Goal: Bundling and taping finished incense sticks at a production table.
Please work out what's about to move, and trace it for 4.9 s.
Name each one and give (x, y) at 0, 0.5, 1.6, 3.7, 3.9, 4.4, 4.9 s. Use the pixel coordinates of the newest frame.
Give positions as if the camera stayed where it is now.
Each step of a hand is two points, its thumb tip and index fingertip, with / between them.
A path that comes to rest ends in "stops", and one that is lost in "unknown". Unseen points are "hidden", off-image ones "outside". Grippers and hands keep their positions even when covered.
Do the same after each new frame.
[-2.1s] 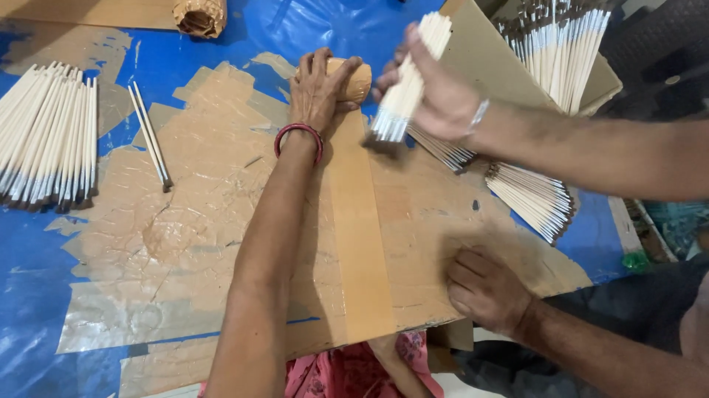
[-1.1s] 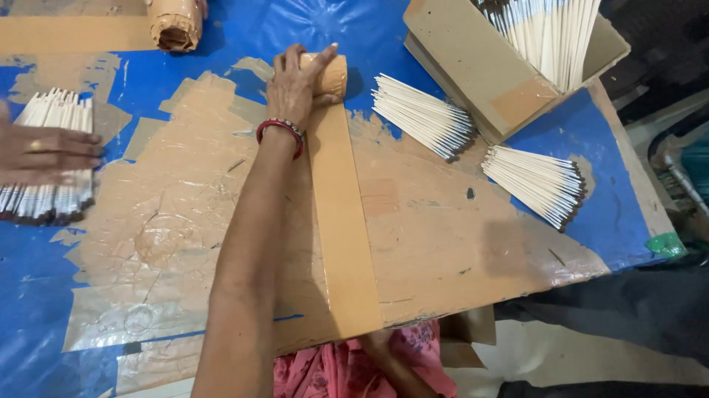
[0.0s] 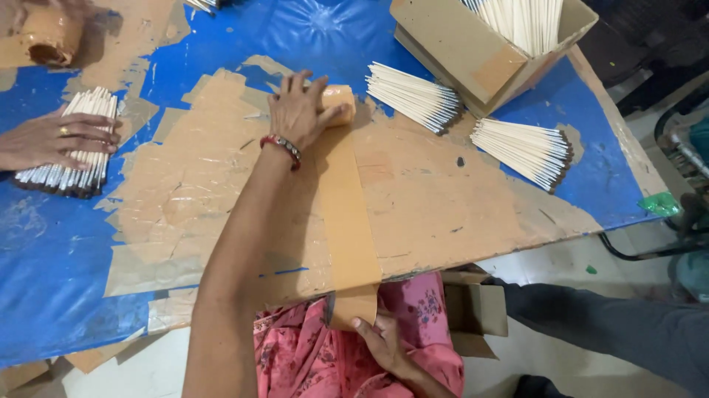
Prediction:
lumpy roll of used brown tape: (329, 106) (337, 163) (352, 236) hidden (317, 240) (338, 237) (345, 218)
brown packing tape roll: (352, 308) (355, 331) hidden (337, 303) (327, 325) (350, 325) (366, 326)
left hand: (344, 107)/(321, 80) (359, 162)/(341, 135) (371, 254)/(361, 216) (458, 262)/(443, 268) (422, 298)/(424, 285) (345, 242)/(340, 220) (358, 234)/(359, 193)
right hand: (357, 321)/(353, 312) (363, 329)/(355, 337) unknown

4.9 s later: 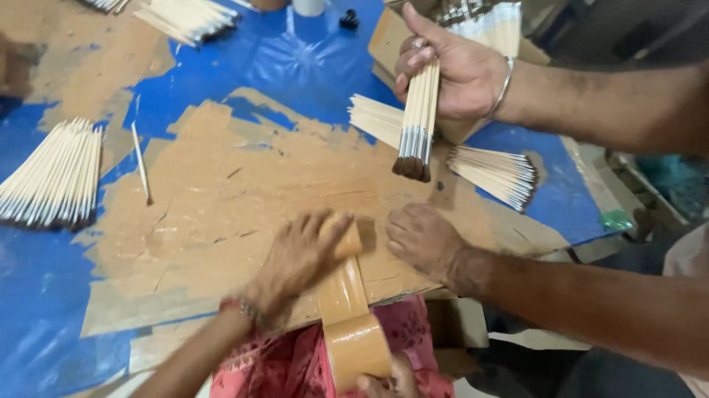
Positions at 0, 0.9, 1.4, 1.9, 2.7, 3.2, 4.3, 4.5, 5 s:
lumpy roll of used brown tape: (336, 237) (296, 99) (294, 104) (294, 104) (297, 104) stops
brown packing tape roll: (357, 350) (313, 280) (330, 316) hidden hidden hidden hidden hidden hidden
left hand: (347, 253)/(348, 211) (313, 121)/(307, 80) (311, 129)/(305, 88) (313, 127)/(306, 88) (311, 130)/(307, 87) (314, 127)/(307, 86) (307, 126)/(308, 85) (314, 125)/(308, 84) (315, 124)/(308, 84)
right hand: (404, 249)/(405, 242) (342, 243)/(348, 242) (387, 248)/(388, 238) (398, 244)/(399, 240) (398, 241)/(395, 236) (402, 248)/(404, 248) (399, 240)/(391, 236) (397, 243)/(389, 235) (395, 248)/(393, 238)

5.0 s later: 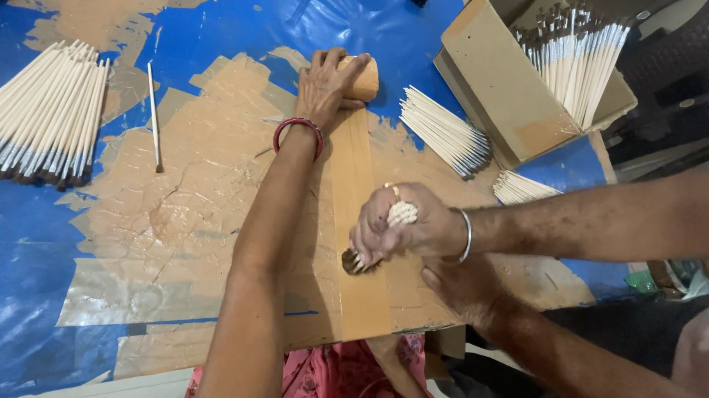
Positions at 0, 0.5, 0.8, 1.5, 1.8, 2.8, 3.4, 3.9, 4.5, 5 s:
lumpy roll of used brown tape: (353, 77) (352, 77) (351, 76) (354, 73) (361, 69) (361, 121) (382, 215) (379, 238) (377, 234) (366, 88)
brown packing tape roll: hidden hidden hidden hidden hidden hidden hidden (352, 317) (358, 327) (368, 340)
left hand: (358, 106)/(366, 57) (357, 106)/(365, 57) (353, 104)/(364, 57) (360, 99)/(369, 50) (364, 77)/(370, 38) (371, 145)/(367, 110) (388, 228)/(402, 193) (391, 266)/(389, 208) (385, 260)/(400, 223) (377, 121)/(386, 77)
right hand: (431, 279)/(432, 269) (428, 272)/(434, 272) (437, 271)/(432, 264) (546, 353)/(559, 341) (347, 334)/(360, 320) unknown

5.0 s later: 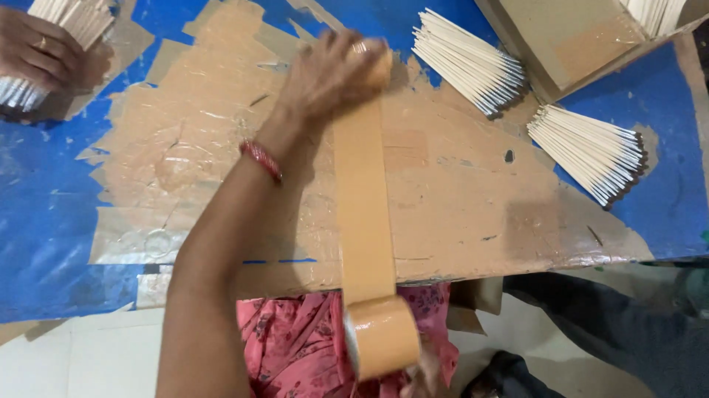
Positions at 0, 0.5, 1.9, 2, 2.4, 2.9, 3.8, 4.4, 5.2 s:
lumpy roll of used brown tape: (363, 64) (344, 21) (348, 31) stops
brown packing tape roll: (381, 337) (373, 326) (324, 302) (306, 300) (344, 307) (348, 307) (352, 309) (348, 308) (355, 310)
left hand: (380, 102)/(386, 48) (360, 49)/outside (361, 66)/(348, 3) (361, 64)/(347, 2) (359, 66)/(343, 9) (358, 67)/(342, 8) (348, 63)/(343, 8) (361, 68)/(342, 8) (361, 64)/(341, 7)
right hand: (397, 380)/(389, 342) (379, 352)/(375, 313) (381, 234)/(380, 218) (372, 275)/(375, 259) (461, 266)/(459, 254) (469, 260)/(461, 255) (472, 253)/(464, 251) (462, 258)/(459, 254) (457, 259)/(458, 246)

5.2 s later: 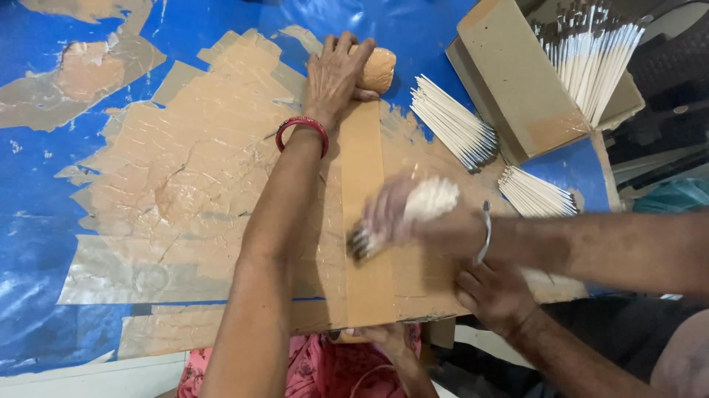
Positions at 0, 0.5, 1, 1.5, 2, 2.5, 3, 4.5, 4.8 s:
lumpy roll of used brown tape: (371, 69) (369, 69) (368, 67) (370, 67) (368, 69) (368, 66) (370, 66) (368, 63) (360, 84)
brown packing tape roll: (354, 335) (351, 333) (352, 335) (350, 335) (344, 338) (350, 334) (347, 333) (341, 312) (336, 315)
left hand: (375, 98)/(370, 46) (371, 98)/(368, 47) (356, 90)/(371, 46) (374, 100)/(371, 47) (370, 98)/(367, 40) (369, 96)/(368, 42) (375, 97)/(372, 41) (374, 93)/(382, 31) (364, 71)/(359, 61)
right hand: (454, 290)/(456, 278) (466, 289)/(463, 283) (466, 291)/(465, 286) (464, 298)/(466, 287) (459, 298)/(457, 284) (467, 292)/(464, 284) (467, 297)/(468, 288) (329, 309)/(352, 288) (339, 326)/(339, 315)

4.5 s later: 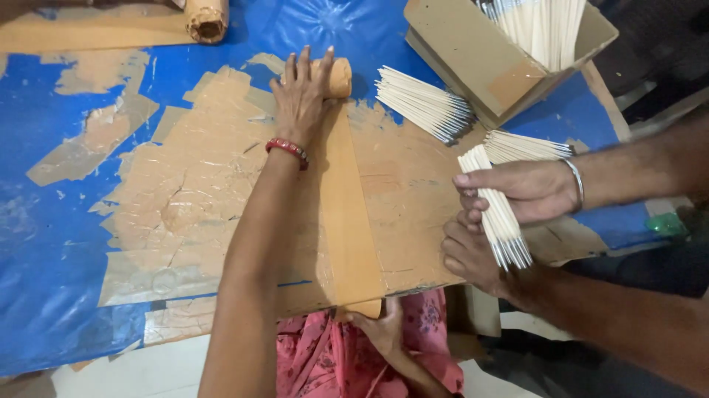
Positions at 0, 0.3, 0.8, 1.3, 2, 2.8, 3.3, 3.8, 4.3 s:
lumpy roll of used brown tape: (328, 78) (328, 99) (343, 163) (360, 232) (361, 267) (350, 122) (342, 113) (340, 118) (360, 128)
brown packing tape roll: (359, 310) (356, 313) (360, 330) (359, 333) (358, 338) (373, 313) (370, 299) (373, 291) (368, 289)
left hand: (343, 102)/(329, 47) (327, 86)/(323, 79) (355, 148)/(336, 136) (368, 240)/(373, 216) (363, 294)/(386, 258) (359, 145)/(371, 104) (354, 126)/(370, 98) (352, 148)/(367, 105) (364, 151)/(378, 105)
right hand: (345, 308)/(367, 286) (360, 323)/(360, 313) (366, 331)/(364, 344) (365, 334)/(360, 344) (370, 356)/(358, 343) (442, 252)/(445, 243) (389, 315)/(388, 292) (363, 317)/(358, 286) (359, 310)/(357, 291)

